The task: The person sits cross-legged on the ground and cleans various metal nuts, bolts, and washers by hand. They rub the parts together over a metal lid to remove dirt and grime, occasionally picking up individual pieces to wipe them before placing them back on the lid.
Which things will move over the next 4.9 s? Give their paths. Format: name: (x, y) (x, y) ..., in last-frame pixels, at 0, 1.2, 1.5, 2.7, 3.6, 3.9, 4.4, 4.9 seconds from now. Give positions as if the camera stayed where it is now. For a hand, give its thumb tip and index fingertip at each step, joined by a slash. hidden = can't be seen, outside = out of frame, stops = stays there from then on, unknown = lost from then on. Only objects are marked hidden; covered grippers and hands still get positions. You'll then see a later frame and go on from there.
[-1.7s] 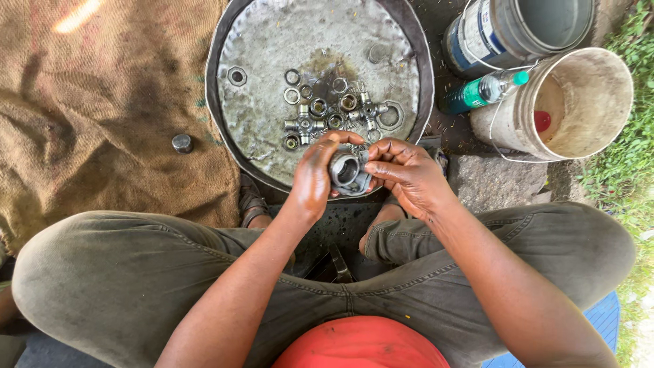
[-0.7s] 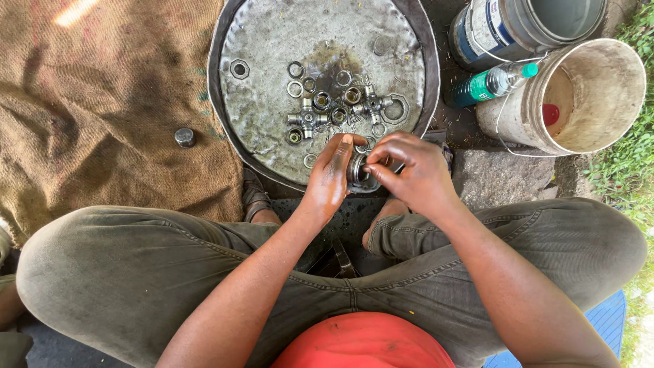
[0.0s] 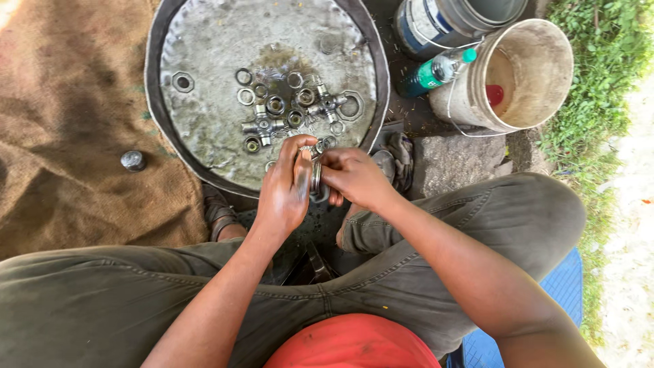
cylindrical steel bearing cup: (316, 176) (316, 167) (317, 167) (307, 162) (303, 160) stops
small grey scouring cloth: (320, 193) (317, 183) (319, 181) (326, 175) (301, 179) (306, 180) stops
left hand: (305, 161)/(309, 146) (307, 152)/(309, 150) (308, 157)/(311, 150) (285, 148)/(303, 142) stops
right hand: (320, 175)/(321, 174) (320, 162)/(321, 153) (327, 162)/(331, 153) (332, 154)/(330, 149) (316, 179)/(311, 166) (297, 204)/(301, 164) (299, 215)/(304, 173) (303, 207)/(308, 166)

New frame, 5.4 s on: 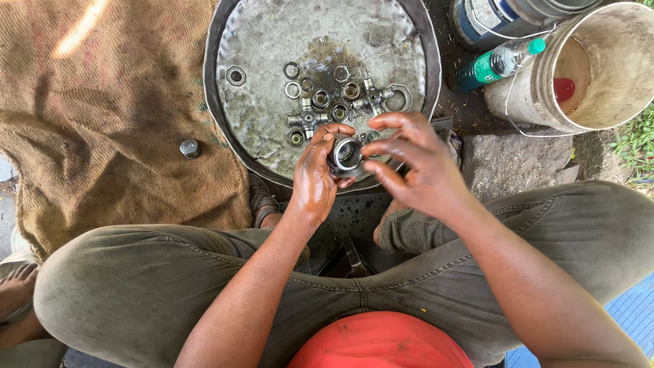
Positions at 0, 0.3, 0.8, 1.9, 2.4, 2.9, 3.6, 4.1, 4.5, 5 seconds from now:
cylindrical steel bearing cup: (346, 153) (356, 135) (373, 144) (361, 146) (342, 148) (348, 161) (343, 167) (342, 160) (353, 166) (352, 161)
small grey scouring cloth: (353, 174) (351, 159) (360, 167) (379, 150) (374, 130) (359, 154) (347, 157) (352, 163) (360, 158) (387, 134)
left hand: (327, 135)/(347, 132) (335, 138)/(349, 121) (353, 143)/(365, 140) (351, 147)/(357, 138) (318, 134)/(343, 145) (327, 143)/(347, 159) (334, 147)/(352, 161) (324, 138)/(343, 159) (334, 141)/(350, 162) (330, 138)/(358, 161)
right hand: (365, 172)/(367, 154) (367, 152)/(364, 143) (392, 126)/(374, 137) (356, 167)/(360, 128) (376, 148)/(374, 134) (356, 165)/(350, 149) (356, 166)/(352, 156) (358, 167)/(359, 153) (362, 160)/(356, 145) (396, 131)/(382, 114)

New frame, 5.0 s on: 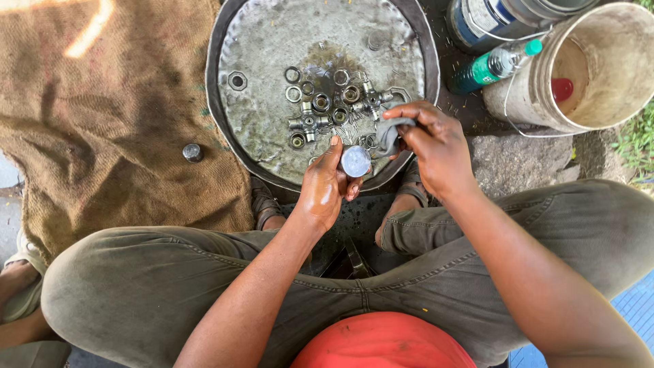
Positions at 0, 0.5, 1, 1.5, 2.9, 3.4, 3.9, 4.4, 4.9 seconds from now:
cylindrical steel bearing cup: (355, 160) (350, 158) (352, 161) (355, 157) (359, 163) (368, 150) (369, 155) stops
small grey scouring cloth: (389, 134) (362, 150) (363, 143) (375, 142) (366, 146) (402, 126) (376, 136) (376, 141) (378, 136)
left hand: (333, 137)/(361, 161) (330, 141)/(350, 160) (332, 146)/(351, 159) (336, 145)/(350, 153) (356, 158)/(361, 162) (360, 159)/(365, 158) (367, 166)/(365, 164) (369, 176)/(365, 170) (368, 170)/(367, 162)
right hand: (399, 130)/(384, 114) (367, 164)/(355, 152) (367, 160)/(358, 146) (367, 147)/(366, 135) (369, 152)/(372, 144) (400, 124)/(396, 116) (375, 138)/(376, 141) (372, 138)/(376, 146) (375, 138)/(372, 141)

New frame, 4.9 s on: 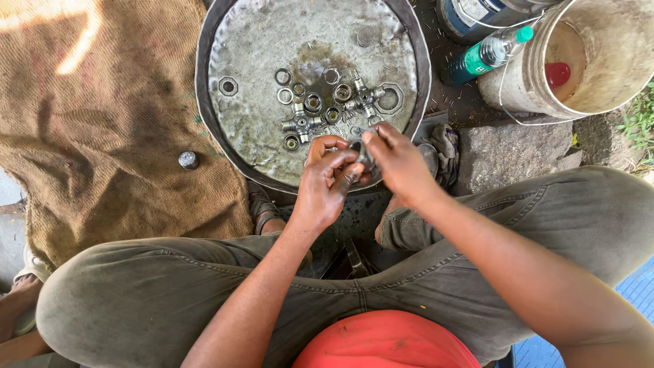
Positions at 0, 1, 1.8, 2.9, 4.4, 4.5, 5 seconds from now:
cylindrical steel bearing cup: (363, 155) (372, 164) (350, 160) (351, 162) (345, 162) (360, 159) (357, 156)
small grey scouring cloth: (369, 134) (376, 135) (357, 135) (353, 148) (349, 144) (370, 151) (360, 138)
left hand: (360, 169)/(358, 161) (374, 185)/(369, 173) (359, 169)/(354, 156) (364, 175)/(361, 163) (354, 175)/(352, 157) (363, 179)/(357, 168) (360, 174)/(356, 164)
right hand: (366, 136)/(364, 139) (364, 137)/(362, 142) (358, 150)/(354, 133) (361, 153)/(360, 141) (357, 160)/(356, 142) (366, 141)/(363, 150) (362, 141)/(358, 143)

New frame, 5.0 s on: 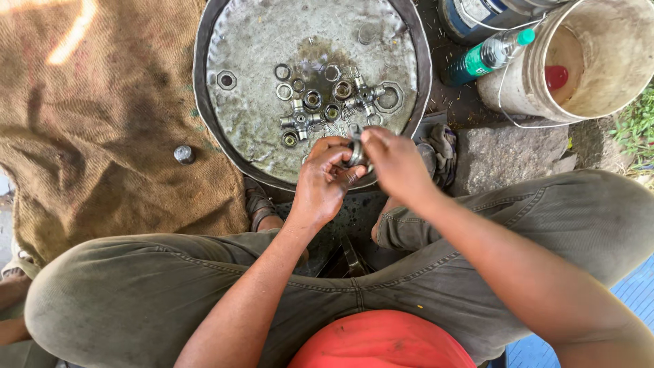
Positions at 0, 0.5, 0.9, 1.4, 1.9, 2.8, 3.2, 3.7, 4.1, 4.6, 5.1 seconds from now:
cylindrical steel bearing cup: (357, 153) (359, 147) (340, 156) (354, 156) (361, 154) (338, 165) (337, 163) (348, 160) (352, 153) (311, 145) (313, 152)
small grey scouring cloth: (360, 135) (368, 134) (346, 142) (355, 138) (363, 135) (344, 150) (342, 147) (352, 144) (373, 132) (346, 107) (323, 64)
left hand: (359, 171)/(355, 161) (362, 169)/(351, 153) (351, 165)/(345, 149) (358, 174)/(349, 160) (364, 175)/(354, 157) (353, 172)/(348, 154) (350, 171)/(349, 160) (363, 175)/(360, 154) (360, 169)/(342, 151) (332, 153)/(309, 129) (331, 164)/(314, 139)
right hand: (361, 138)/(358, 141) (372, 130)/(357, 136) (353, 155)/(351, 141) (360, 140)/(359, 145) (365, 133)/(362, 152) (352, 162)/(348, 142) (350, 161)/(346, 138) (361, 156)/(358, 137) (373, 129)/(368, 105) (352, 113)/(352, 99) (336, 76)/(322, 60)

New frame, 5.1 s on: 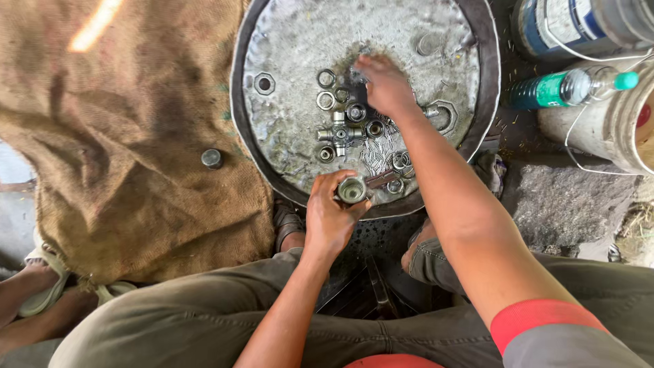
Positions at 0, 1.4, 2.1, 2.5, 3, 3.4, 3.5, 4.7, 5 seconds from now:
cylindrical steel bearing cup: (350, 189) (385, 176) (397, 185) (397, 185) (395, 195) (392, 192) (391, 185) (417, 198) (399, 177)
small grey scouring cloth: (359, 72) (428, 175) (431, 222) (445, 234) (454, 232) (447, 228) (451, 215) (444, 216) (443, 187)
left hand: (369, 204)/(352, 174) (373, 158)/(389, 175) (378, 165)/(410, 192) (406, 202)/(390, 165) (399, 213)/(394, 177) (404, 210)/(392, 171) (405, 203)/(394, 167) (422, 221)/(409, 172) (403, 203)/(389, 165)
right hand: (372, 86)/(358, 68) (418, 193)/(405, 163) (429, 231)/(400, 217) (449, 239)/(410, 225) (454, 232)/(420, 221) (432, 227)/(414, 215) (425, 228)/(415, 206) (419, 192)/(416, 183) (435, 167)/(425, 162)

